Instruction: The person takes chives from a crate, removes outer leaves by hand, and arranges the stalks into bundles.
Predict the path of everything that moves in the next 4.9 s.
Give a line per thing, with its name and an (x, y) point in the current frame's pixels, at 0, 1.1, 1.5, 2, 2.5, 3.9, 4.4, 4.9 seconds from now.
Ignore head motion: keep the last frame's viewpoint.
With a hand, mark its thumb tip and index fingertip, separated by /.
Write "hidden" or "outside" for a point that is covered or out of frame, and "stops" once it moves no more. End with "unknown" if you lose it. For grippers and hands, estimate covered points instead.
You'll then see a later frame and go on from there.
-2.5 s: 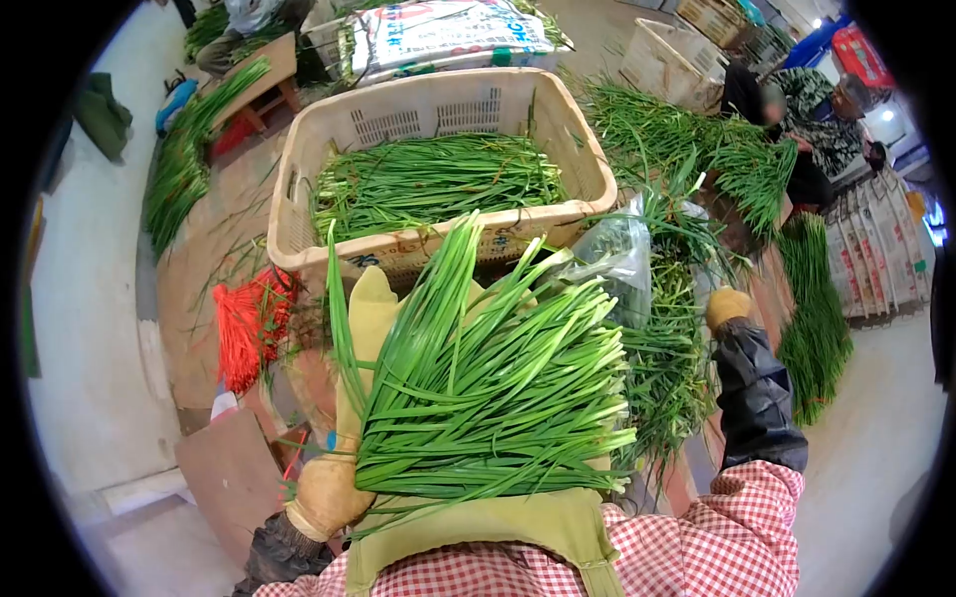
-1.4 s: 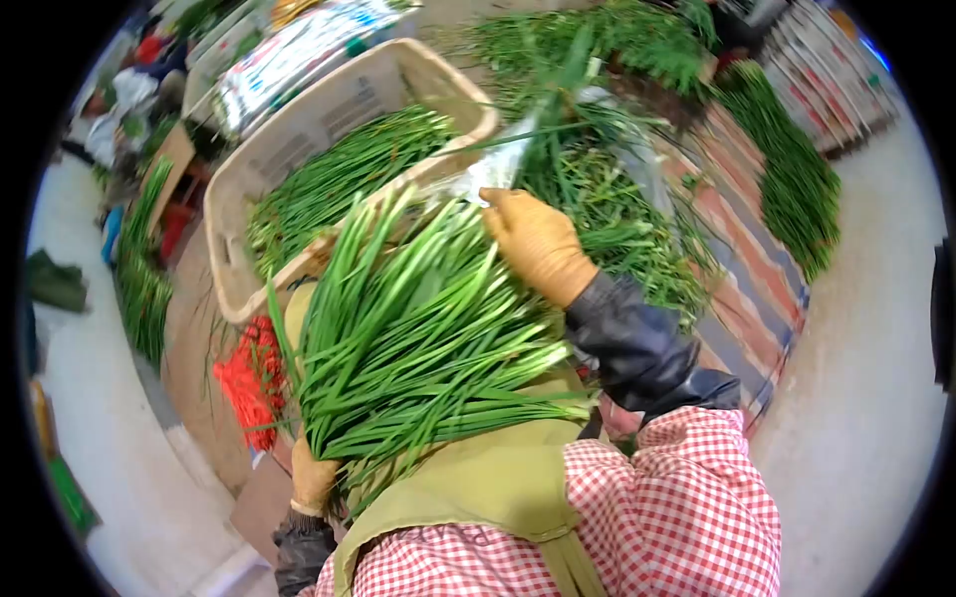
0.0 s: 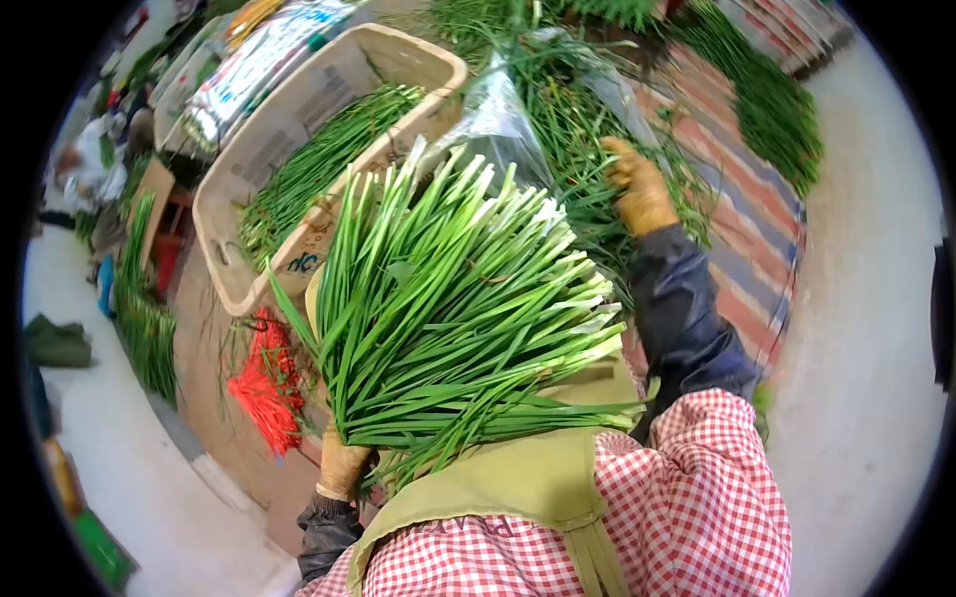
large loose bunch of chives: (441, 306) (385, 305) (396, 302) (436, 367) (468, 364) (457, 308) (462, 292) (465, 300)
left hand: (379, 426)/(369, 403) (369, 436)/(346, 417) (382, 449)/(352, 426) (404, 470)/(343, 431) (410, 457)/(369, 417) (382, 284)/(347, 261) (387, 289)/(338, 270) (385, 295)/(346, 271)
right hand: (616, 148)/(606, 148) (604, 165)/(599, 197) (641, 214)/(641, 216) (305, 343)/(296, 332) (359, 326)/(330, 332) (440, 173)/(447, 165) (664, 78)/(659, 89) (710, 104)/(712, 103)

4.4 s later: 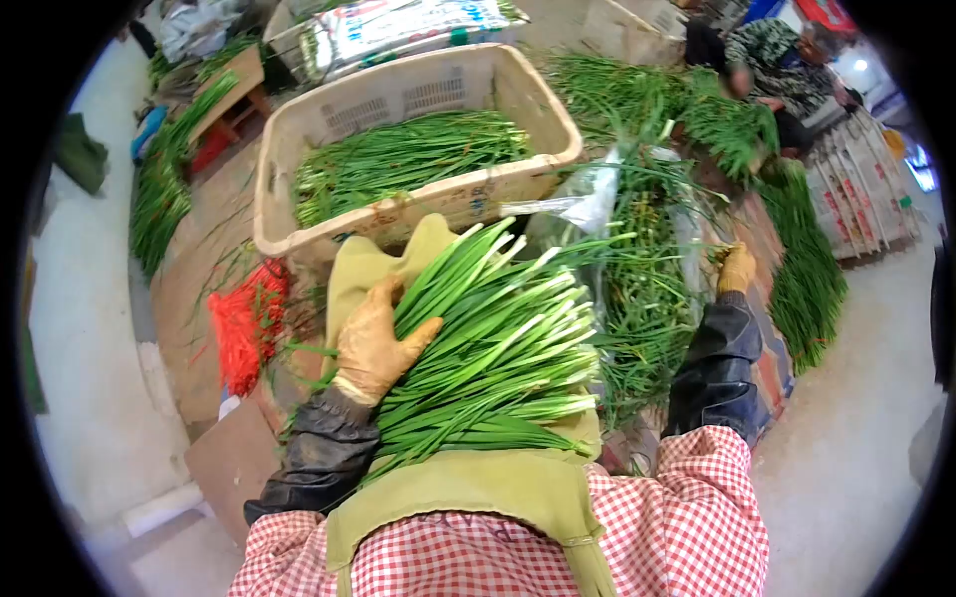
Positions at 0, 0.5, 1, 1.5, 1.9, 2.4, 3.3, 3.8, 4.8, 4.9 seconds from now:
large loose bunch of chives: (485, 346) (499, 354) (474, 360) (479, 391) stops
aligned bundle of chives: hidden hidden hidden hidden hidden hidden (428, 279) (355, 274) (384, 274) (373, 268)
single chive stalk: (575, 251) (575, 251) (607, 220) (579, 207) (448, 242) (347, 215) hidden hidden hidden hidden
left hand: (435, 321)/(397, 279) (431, 326)/(405, 285) (383, 284)/(385, 278) (595, 257)/(591, 163) (537, 253)/(558, 226) (357, 218)/(352, 224) (445, 270)/(434, 262) (374, 233)/(401, 229) (399, 253)/(419, 236) (394, 251)/(412, 229)
right hand: (733, 237)/(724, 244) (759, 278)/(760, 277) (675, 215)/(678, 208) (650, 225)/(645, 228) (588, 216)/(574, 226) (561, 266)/(550, 258) (486, 213)/(491, 220) (509, 213)/(505, 214) (528, 319)/(519, 304) (525, 299)/(520, 285)

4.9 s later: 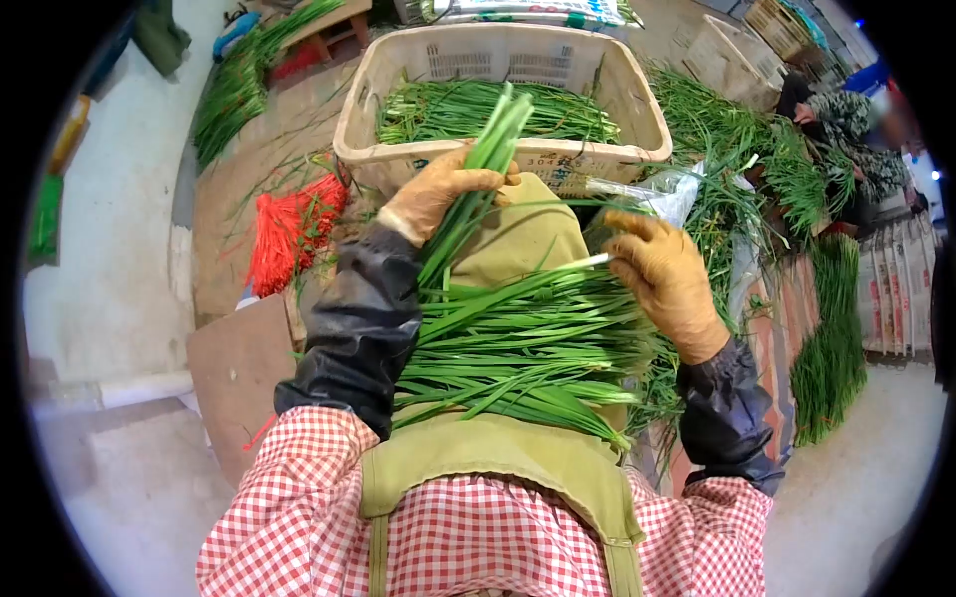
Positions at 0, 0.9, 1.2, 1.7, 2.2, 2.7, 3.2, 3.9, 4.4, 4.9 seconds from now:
aligned bundle of chives: (472, 187) (547, 205) (462, 185) (510, 191) (512, 191) (553, 240) (540, 219) (547, 214) (517, 199) (526, 200)
left hand: (503, 175)/(519, 165) (569, 235)/(574, 219) (488, 168)/(496, 170) (541, 200)/(546, 193) (544, 175)/(557, 182) (584, 255)/(592, 244) (566, 229)/(575, 229) (590, 216)/(581, 198) (552, 193)/(553, 185) (555, 199)/(561, 185)
right hand: (612, 261)/(612, 245) (641, 153)/(639, 156) (722, 223)/(715, 194) (644, 224)/(650, 216) (639, 213)/(638, 209) (656, 175)/(642, 172) (635, 193)/(630, 201) (630, 186)/(637, 177) (663, 180)/(654, 190) (606, 222)/(591, 192)

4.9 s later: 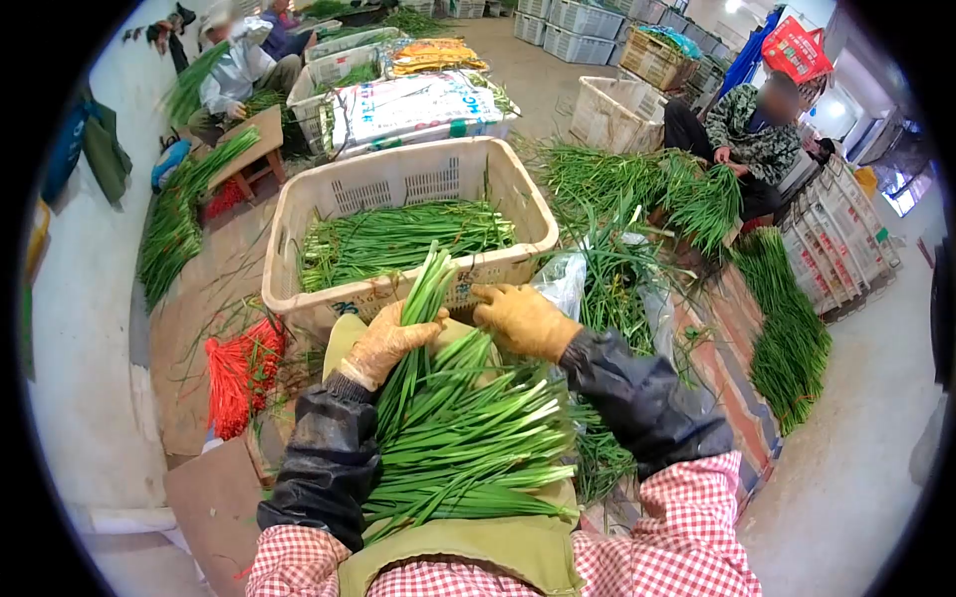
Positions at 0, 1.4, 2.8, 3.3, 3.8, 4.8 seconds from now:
aligned bundle of chives: (415, 331) (393, 338) (411, 348) (374, 333) (445, 352) (435, 349)
left hand: (436, 326)/(445, 309) (396, 328)/(434, 324) (416, 348)/(450, 316) (368, 314)/(411, 292) (437, 357)/(478, 334) (432, 354)/(469, 341)
right hand: (498, 326)/(478, 304) (626, 287)/(623, 290) (536, 350)/(533, 341) (563, 333)/(560, 344) (513, 281)/(506, 299) (539, 350)/(533, 329)

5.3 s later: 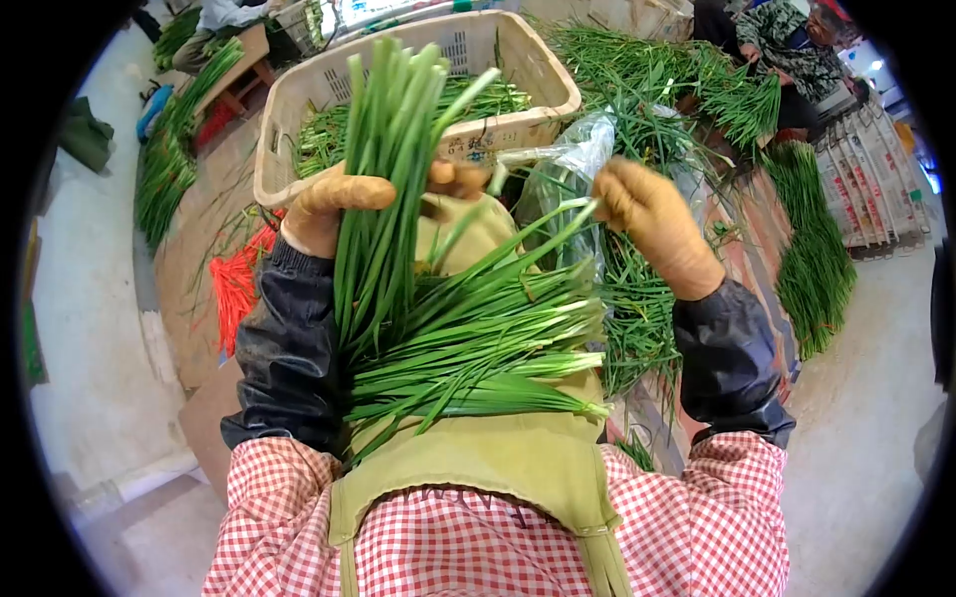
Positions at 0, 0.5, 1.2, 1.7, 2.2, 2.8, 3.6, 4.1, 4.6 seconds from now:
aligned bundle of chives: (382, 194) (435, 197) (354, 187) (353, 197) (317, 184) (349, 189) (449, 205) (373, 196) (354, 193)
left hand: (382, 186)/(455, 157) (443, 194)/(492, 178) (330, 169)/(414, 136) (324, 168)/(406, 127) (293, 159)/(362, 124) (335, 161)/(399, 130) (450, 220)/(516, 182) (353, 171)/(414, 161) (325, 166)/(397, 115)
right hand: (595, 183)/(599, 187) (581, 115)/(551, 135) (634, 152)/(633, 140) (648, 193)/(650, 164) (647, 181)/(635, 185) (630, 240)/(624, 236) (548, 125)/(542, 119) (635, 211)/(631, 182) (695, 215)/(704, 212)

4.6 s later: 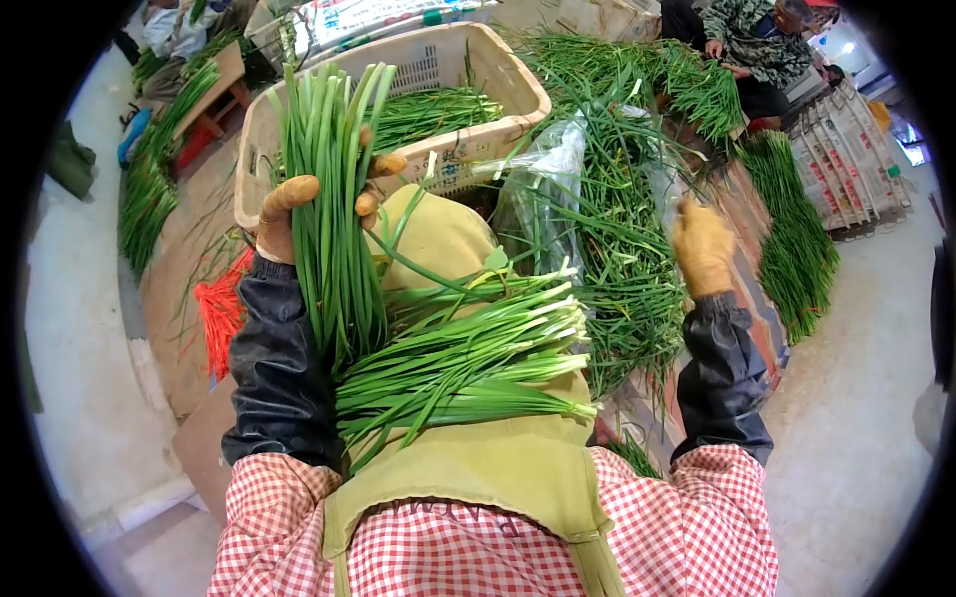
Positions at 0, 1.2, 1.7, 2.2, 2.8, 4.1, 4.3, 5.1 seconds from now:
aligned bundle of chives: (332, 209) (272, 226) (203, 251) (267, 224) (282, 222) (150, 243) (265, 205) (329, 204)
single chive stalk: hidden (483, 259) (548, 153) (337, 126) hidden hidden hidden hidden
few chive stalks: hidden hidden hidden hidden (479, 314) (467, 295) (497, 265) hidden
left hand: (303, 183)/(370, 131) (235, 205)/(312, 137) (162, 252)/(215, 192) (213, 224)/(290, 152) (234, 179)/(333, 117) (99, 174)/(177, 68) (187, 166)/(293, 82) (301, 143)/(377, 113)
right hand: (668, 210)/(677, 206) (586, 192)/(585, 206) (673, 99)/(663, 106) (491, 90)/(471, 90) (565, 287)/(562, 269) (558, 256)/(558, 267) (587, 198)/(594, 211) (592, 254)/(589, 259)

